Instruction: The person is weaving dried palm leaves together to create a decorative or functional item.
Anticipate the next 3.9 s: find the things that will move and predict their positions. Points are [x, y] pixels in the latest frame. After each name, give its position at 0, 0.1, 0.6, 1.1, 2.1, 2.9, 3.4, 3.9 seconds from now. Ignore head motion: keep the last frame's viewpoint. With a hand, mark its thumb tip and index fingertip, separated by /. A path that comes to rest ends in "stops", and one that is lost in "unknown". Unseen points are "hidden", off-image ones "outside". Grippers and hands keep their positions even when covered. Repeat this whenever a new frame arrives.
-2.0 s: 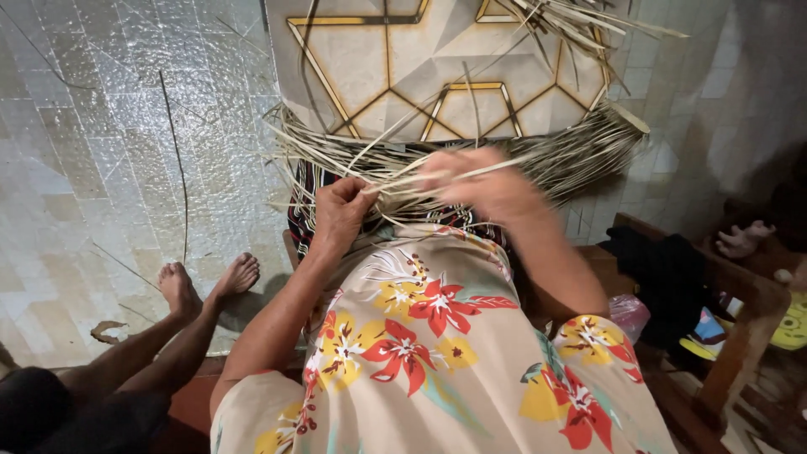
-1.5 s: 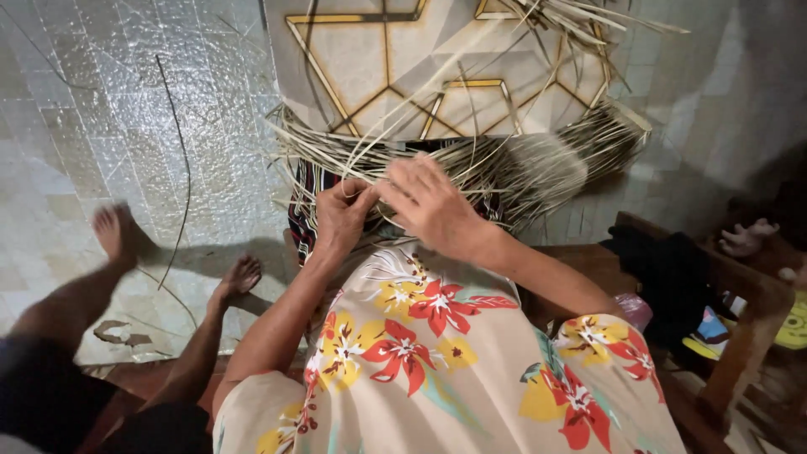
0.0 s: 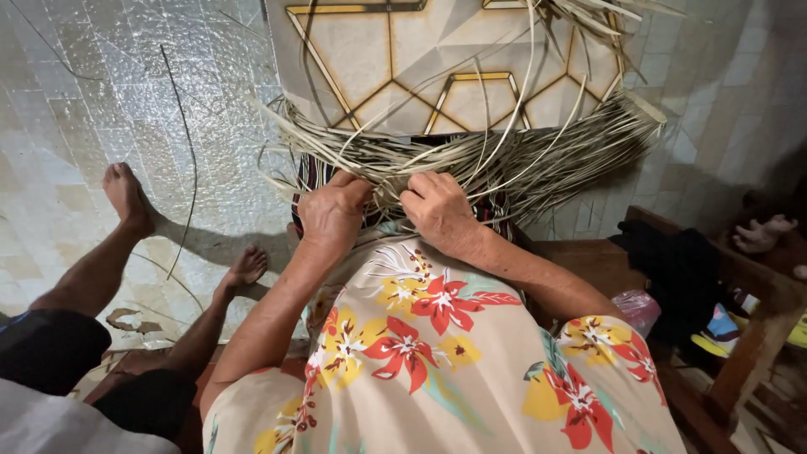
partly woven palm leaf piece with long loose strands: [388, 179] [389, 179] [390, 180] [390, 180] [380, 179] [378, 178] [388, 175] [380, 216]
left hand: [368, 191]/[371, 192] [368, 190]/[371, 194] [372, 188]/[374, 188] [372, 191]/[377, 184] [346, 176]/[349, 179] [352, 165]/[355, 153] [390, 243]/[387, 236] [306, 217]/[379, 180]
right hand: [398, 199]/[413, 205] [398, 199]/[412, 207] [398, 198]/[415, 207] [400, 201]/[415, 207] [373, 242]/[397, 183] [415, 213]/[387, 146] [423, 204]/[421, 168] [422, 257]/[440, 247]

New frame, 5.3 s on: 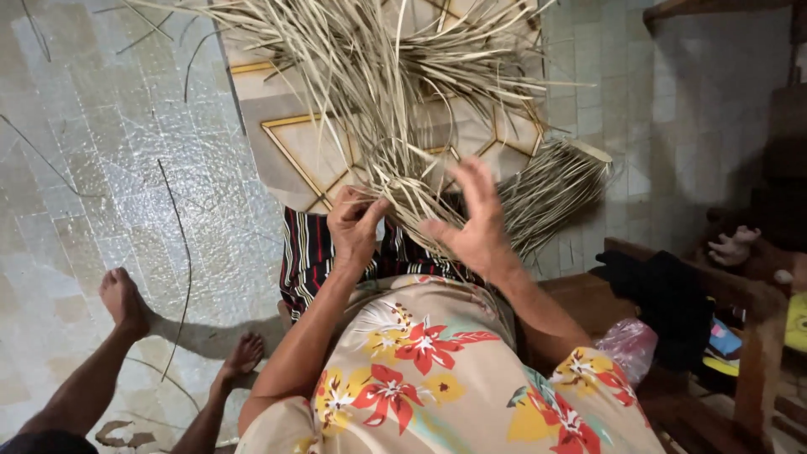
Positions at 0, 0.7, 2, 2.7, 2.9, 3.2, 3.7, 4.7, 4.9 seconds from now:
partly woven palm leaf piece with long loose strands: [398, 174] [394, 158] [392, 166] [395, 168] [395, 169] [396, 168] [397, 171] [404, 174] [397, 173]
left hand: [388, 197]/[382, 206] [392, 169]/[387, 176] [384, 184]/[379, 211] [388, 187]/[381, 205] [390, 187]/[380, 206] [389, 185]/[377, 208] [396, 186]/[383, 207] [402, 185]/[391, 198] [402, 190]/[392, 200]
right hand: [413, 222]/[442, 168] [402, 178]/[397, 178] [406, 185]/[405, 185] [405, 207]/[408, 204] [413, 207]/[413, 204] [414, 209]/[411, 203] [417, 202]/[416, 201] [361, 344]/[376, 353] [413, 180]/[402, 150]

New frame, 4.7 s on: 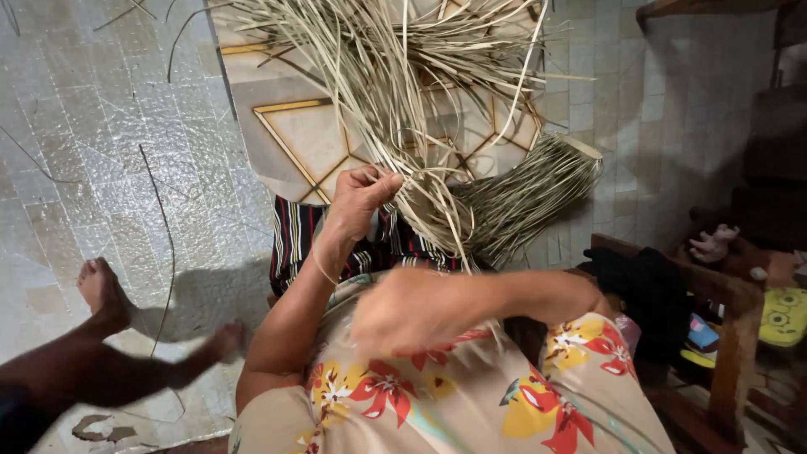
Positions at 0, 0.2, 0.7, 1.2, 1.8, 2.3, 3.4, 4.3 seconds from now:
partly woven palm leaf piece with long loose strands: [406, 164] [398, 164] [391, 161] [392, 167] [392, 166] [390, 170] stops
left hand: [404, 175]/[392, 188] [404, 181]/[393, 191] [399, 176]/[394, 186] [397, 211]/[385, 217] [371, 183]/[390, 174] [373, 205]/[379, 193] [393, 199]/[389, 206] [390, 202]/[385, 198]
right hand: [364, 339]/[379, 348] [416, 170]/[405, 139] [405, 186]/[386, 145] [410, 179]/[394, 147] [407, 185]/[391, 156] [407, 187]/[386, 153] [400, 192]/[382, 162] [406, 193]/[386, 153]

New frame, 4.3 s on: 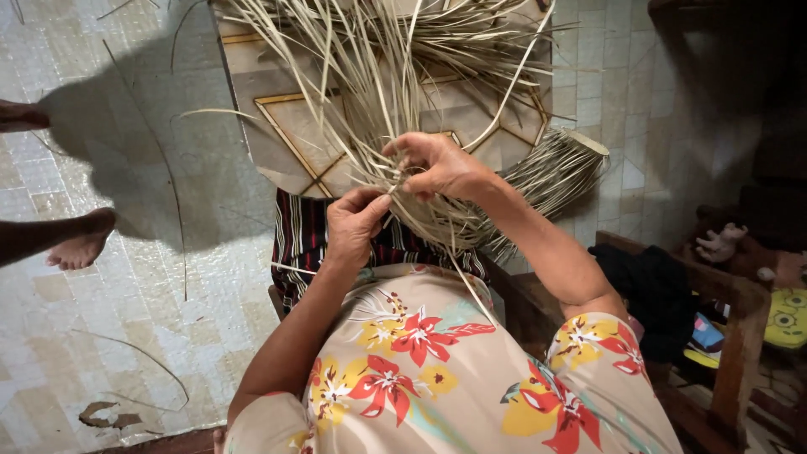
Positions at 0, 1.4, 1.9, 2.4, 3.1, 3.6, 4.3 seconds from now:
left hand: [391, 198]/[386, 193] [395, 182]/[396, 183] [395, 176]/[384, 182] [377, 190]/[374, 197] [381, 195]/[374, 196] [391, 195]/[387, 193] [391, 198]/[388, 189]
right hand: [407, 189]/[387, 148] [405, 186]/[385, 150] [400, 185]/[383, 147] [399, 188]/[383, 150] [396, 187]/[383, 156] [398, 187]/[385, 148] [409, 157]/[400, 113]

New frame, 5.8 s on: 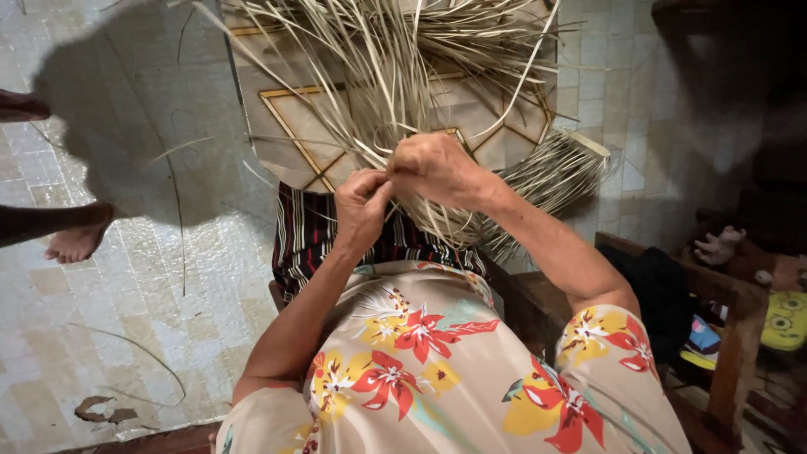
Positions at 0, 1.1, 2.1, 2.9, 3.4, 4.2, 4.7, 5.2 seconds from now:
partly woven palm leaf piece with long loose strands: [391, 151] [403, 161] [388, 151] [408, 162] [408, 164] [405, 162] stops
left hand: [393, 183]/[394, 182] [402, 186]/[401, 182] [403, 184]/[405, 187] [398, 173]/[399, 182] [408, 178]/[404, 180] [413, 178]/[411, 179] [409, 180]/[407, 181] [403, 177]/[402, 182]
right hand: [387, 182]/[400, 179] [414, 197]/[419, 191] [397, 172]/[389, 162] [424, 191]/[429, 190] [415, 205]/[413, 209] [402, 165]/[391, 160] [390, 162]/[388, 157] [399, 153]/[407, 156]

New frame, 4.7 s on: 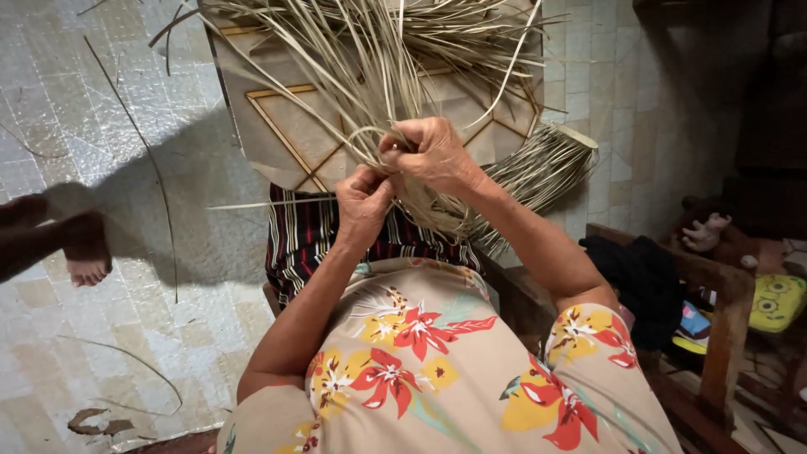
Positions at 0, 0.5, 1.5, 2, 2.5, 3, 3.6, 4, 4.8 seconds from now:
left hand: [401, 177]/[399, 178] [395, 174]/[393, 179] [398, 173]/[395, 175] [292, 107]/[280, 116] [399, 180]/[398, 189] [400, 176]/[395, 190] [387, 182]/[391, 174] [387, 186]/[378, 187] [394, 190]/[394, 189]
right hand: [381, 160]/[379, 154] [389, 150]/[398, 152] [422, 228]/[425, 221] [430, 222]/[431, 226] [423, 194]/[410, 182] [410, 179]/[399, 155] [400, 206]/[402, 209] [400, 199]/[400, 200] [402, 177]/[397, 180]

